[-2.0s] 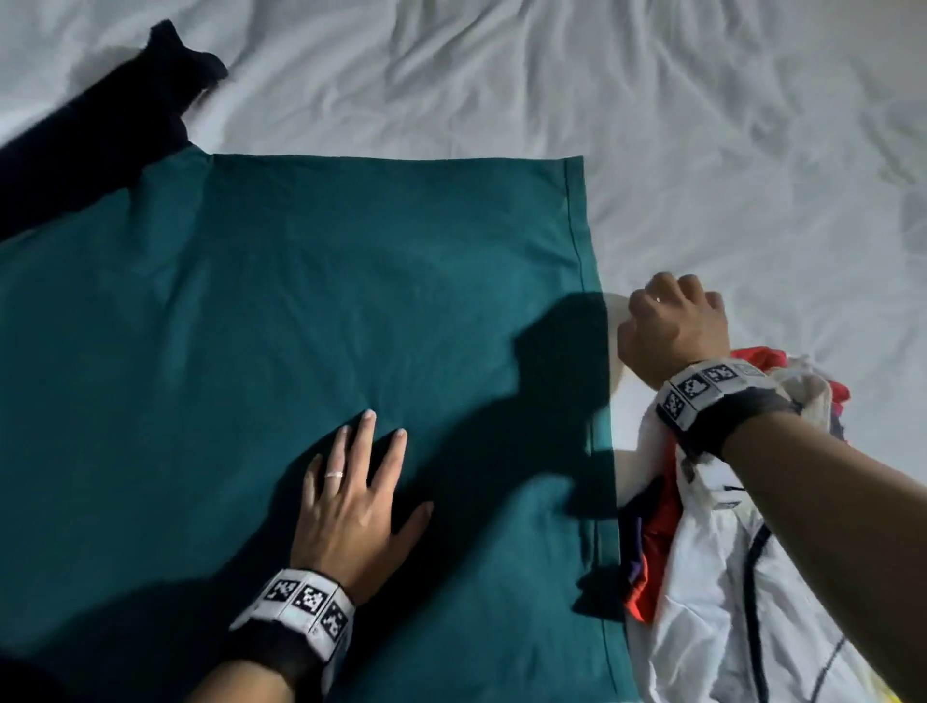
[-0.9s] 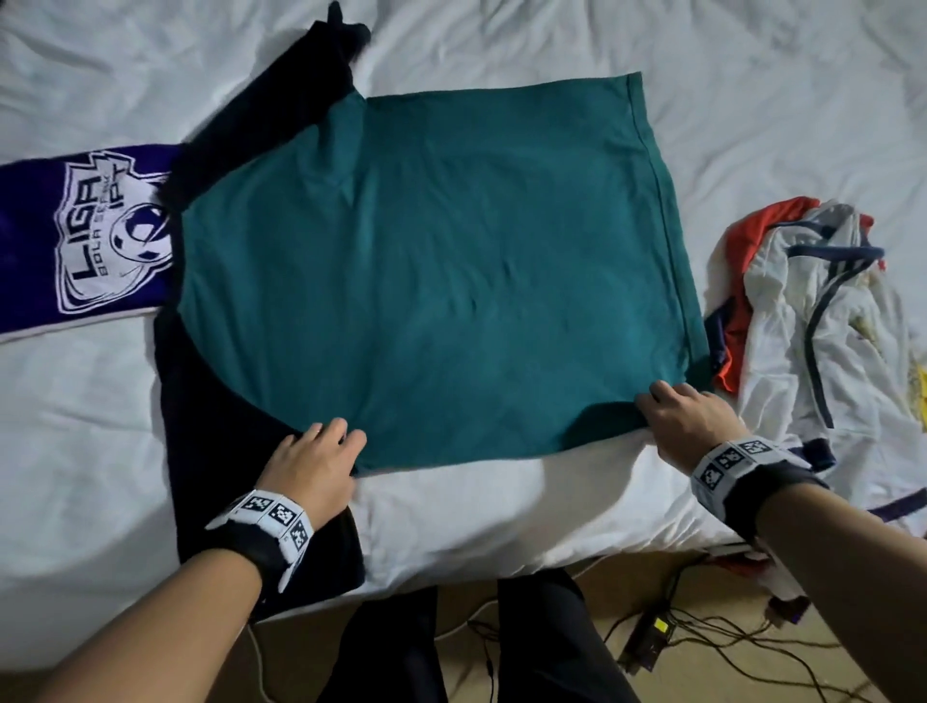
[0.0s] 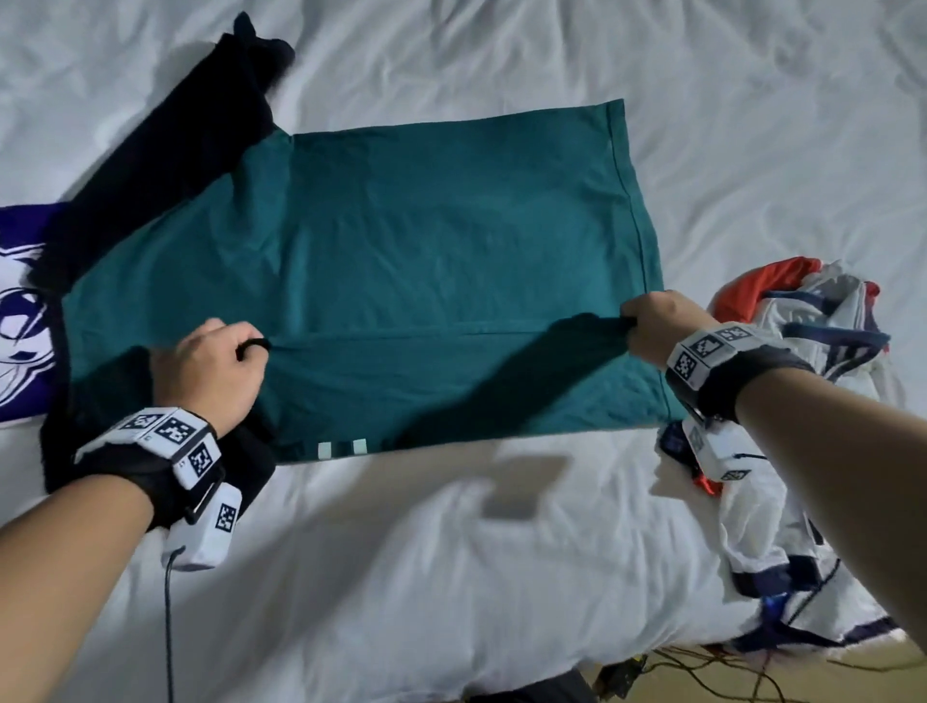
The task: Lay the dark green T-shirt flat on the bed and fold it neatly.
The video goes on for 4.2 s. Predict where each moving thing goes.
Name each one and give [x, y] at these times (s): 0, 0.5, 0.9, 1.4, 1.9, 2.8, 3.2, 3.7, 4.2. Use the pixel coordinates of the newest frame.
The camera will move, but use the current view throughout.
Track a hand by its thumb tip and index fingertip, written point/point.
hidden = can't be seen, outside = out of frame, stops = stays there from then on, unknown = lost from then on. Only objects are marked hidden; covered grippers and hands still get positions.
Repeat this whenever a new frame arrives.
dark green T-shirt with black sleeves: [355, 297] [346, 279] [360, 276] [360, 276] [360, 276] [342, 282] [343, 299] [320, 300] [305, 303]
left hand: [255, 347]/[265, 351] [249, 304]/[257, 300] [379, 366]/[350, 308] [383, 411]/[339, 359] [217, 469]/[178, 411] [69, 441]/[68, 436] [71, 445]/[61, 460] [69, 454]/[45, 427] [81, 442]/[66, 459]
right hand: [645, 330]/[629, 335] [626, 273]/[615, 274] [547, 322]/[549, 291] [589, 332]/[621, 288] [323, 428]/[283, 390] [192, 249]/[204, 226] [249, 226]/[245, 192] [180, 306]/[198, 299] [135, 294]/[164, 294]

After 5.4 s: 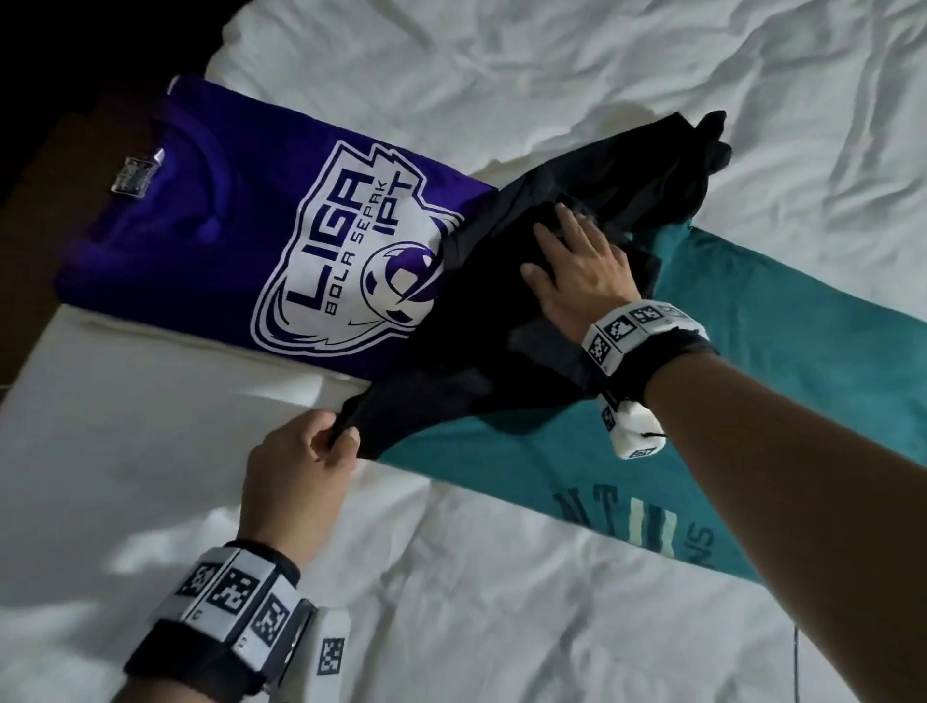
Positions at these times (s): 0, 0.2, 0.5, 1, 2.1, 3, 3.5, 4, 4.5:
dark green T-shirt with black sleeves: [666, 399] [688, 387] [677, 394] [682, 390] [709, 561] [664, 550] [674, 532] [696, 551] [679, 539]
left hand: [348, 428]/[343, 424] [406, 463]/[388, 407] [473, 527]/[508, 455] [373, 441]/[427, 403] [345, 597]/[325, 536] [363, 655]/[342, 558] [356, 656]/[332, 563] [354, 611]/[379, 542] [335, 636]/[362, 603]
right hand: [525, 270]/[536, 228] [580, 374]/[577, 333] [782, 655]/[783, 578] outside/[918, 606] outside/[599, 688] [502, 427]/[491, 410] [509, 330]/[490, 317] [646, 674]/[639, 663] outside

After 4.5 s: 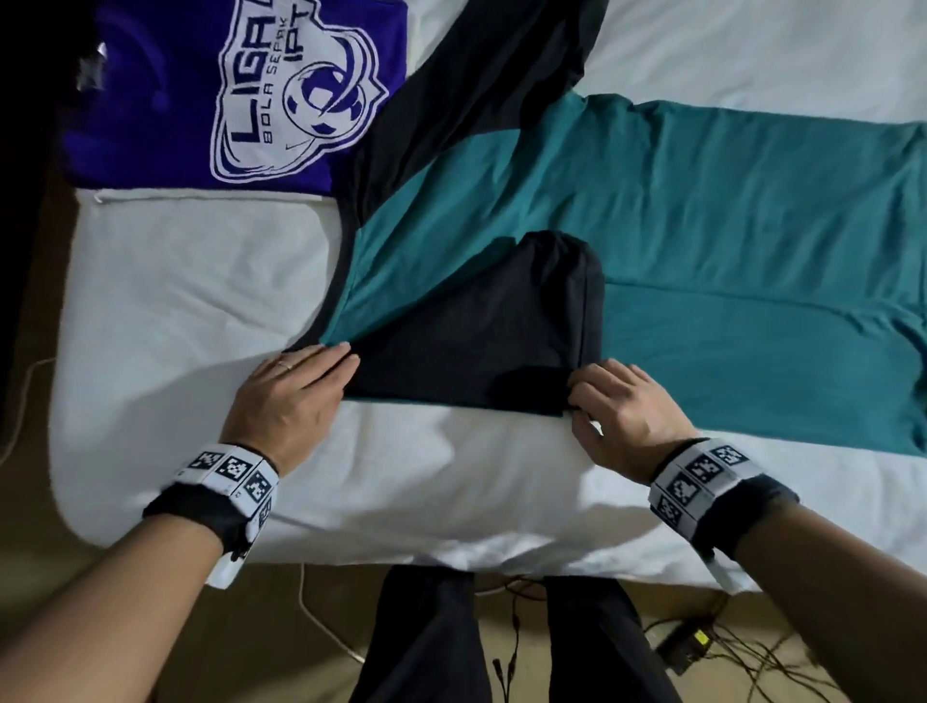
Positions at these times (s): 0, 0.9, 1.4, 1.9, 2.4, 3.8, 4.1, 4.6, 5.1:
dark green T-shirt with black sleeves: [616, 268] [624, 272] [624, 272] [624, 272] [642, 271] [642, 316] [639, 320] [663, 314] [649, 321]
left hand: [331, 376]/[351, 359] [452, 372]/[418, 317] [598, 229]/[571, 199] [601, 144]/[625, 105] [568, 128]/[574, 122] [622, 291]/[586, 282] [647, 294]/[614, 246] [667, 295]/[624, 233] [675, 321]/[637, 250]
right hand: [582, 404]/[580, 405] [581, 376]/[594, 318] [788, 248]/[789, 235] [865, 182]/[842, 134] [925, 150]/[907, 149] outside outside outside [836, 319]/[865, 275]

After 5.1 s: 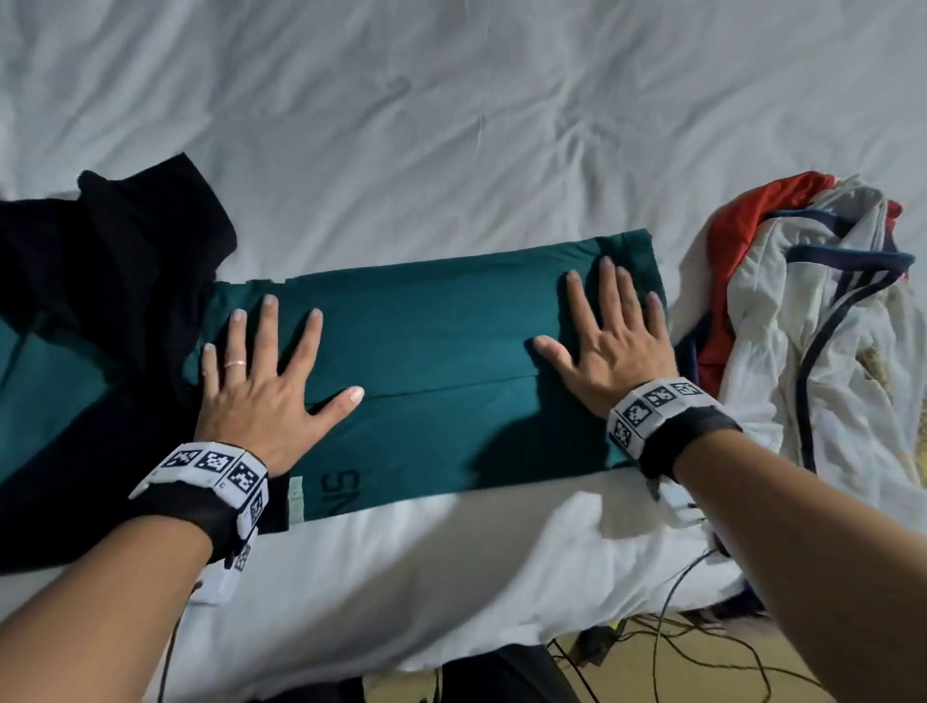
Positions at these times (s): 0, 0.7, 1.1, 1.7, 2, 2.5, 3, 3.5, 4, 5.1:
dark green T-shirt with black sleeves: [333, 391] [285, 393] [253, 396] [157, 433] [203, 427] [171, 445] [160, 421] [156, 408] [128, 409] [220, 407]
left hand: [354, 387]/[310, 310] [25, 513]/[4, 452] [17, 540]/[7, 480] outside outside outside outside outside outside [2, 445]/outside
right hand: [540, 336]/[573, 275] [189, 257]/[236, 257] [117, 247]/[133, 231] [1, 578]/[46, 578] [153, 494]/[191, 467] [126, 514]/[146, 513] outside outside outside/[20, 331] [122, 475]/[142, 374]

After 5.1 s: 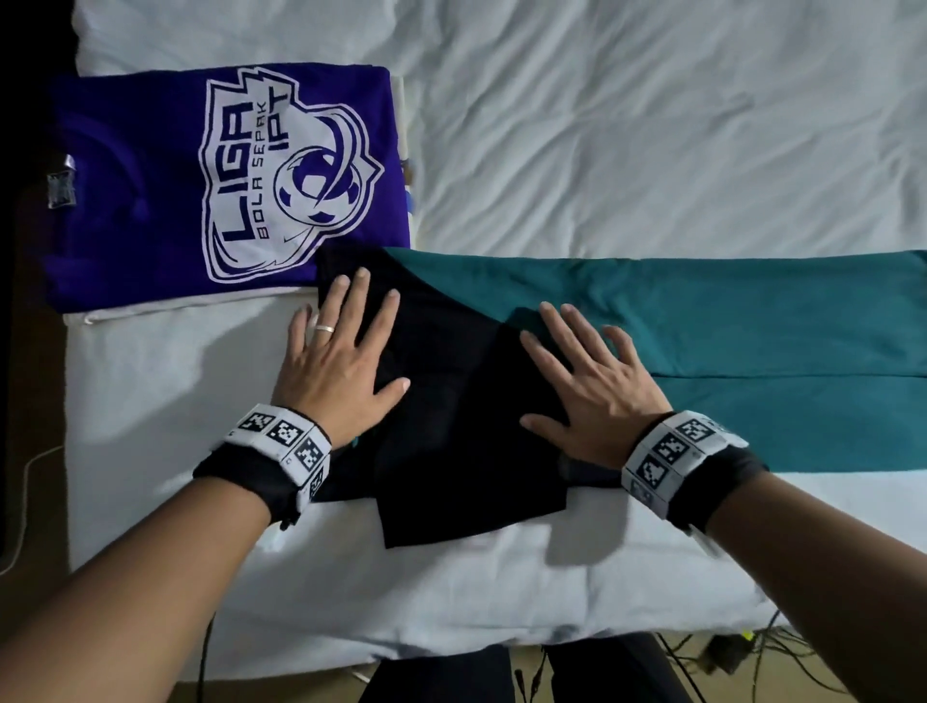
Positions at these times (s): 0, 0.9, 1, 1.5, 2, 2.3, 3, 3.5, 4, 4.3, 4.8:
dark green T-shirt with black sleeves: [630, 370] [634, 384] [633, 384] [644, 375] [639, 365] [633, 362] [644, 372] [644, 372] [663, 371] [695, 370] [756, 377]
left hand: [409, 383]/[393, 294] [340, 532]/[328, 459] [325, 511]/[329, 457] [399, 353]/[416, 307] [398, 264]/[387, 269] [394, 260]/[381, 263] [493, 350]/[445, 267] [697, 504]/[654, 422] [890, 479]/[879, 447] outside outside
right hand: [523, 420]/[530, 335] [364, 528]/[402, 481] [374, 519]/[399, 483] [525, 353]/[542, 372] [616, 268]/[608, 280] [603, 259]/[606, 255] [558, 399]/[568, 316] [784, 358]/[781, 310] outside/[917, 261] outside/[920, 253] outside

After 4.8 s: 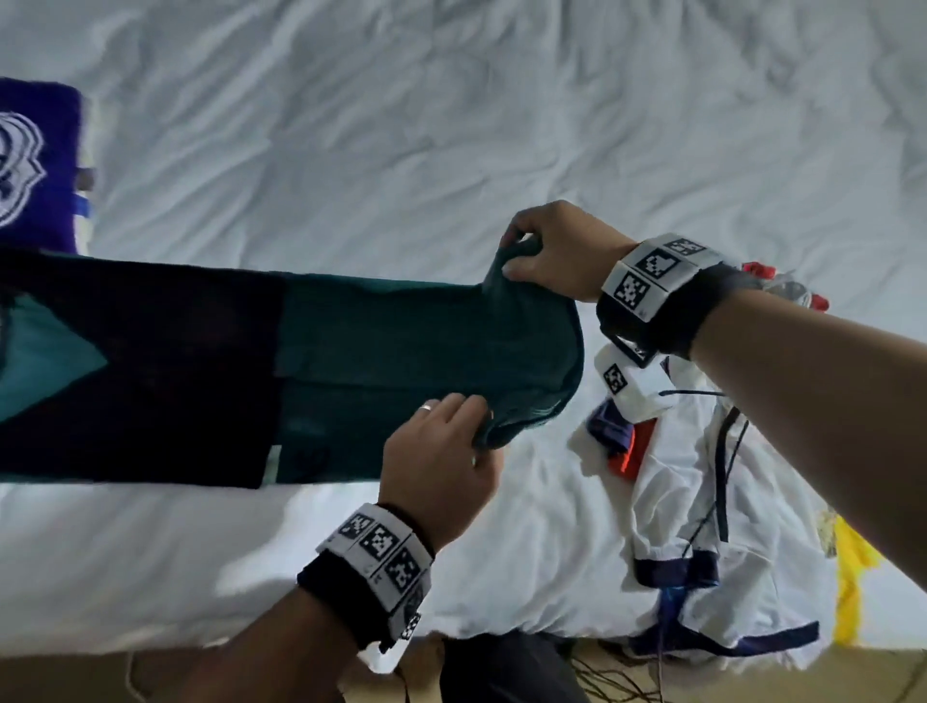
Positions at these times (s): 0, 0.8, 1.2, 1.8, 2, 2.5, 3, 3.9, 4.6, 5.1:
dark green T-shirt with black sleeves: [275, 377] [102, 389] [107, 384] [178, 376] [178, 376] [170, 388] outside [157, 480] [174, 481] [29, 438]
left hand: [487, 444]/[482, 440] outside outside [80, 343]/[65, 285] [76, 327]/[45, 287] [65, 320]/[62, 299] outside [133, 497]/[119, 419] [42, 490]/[24, 510] outside
right hand: [508, 263]/[502, 253] [19, 258]/[5, 249] outside [199, 335]/[241, 284] [252, 333]/[297, 295] [231, 315]/[234, 303] [147, 269]/[113, 256] [212, 467]/[236, 412] [286, 471]/[327, 463] [178, 397]/[195, 381]

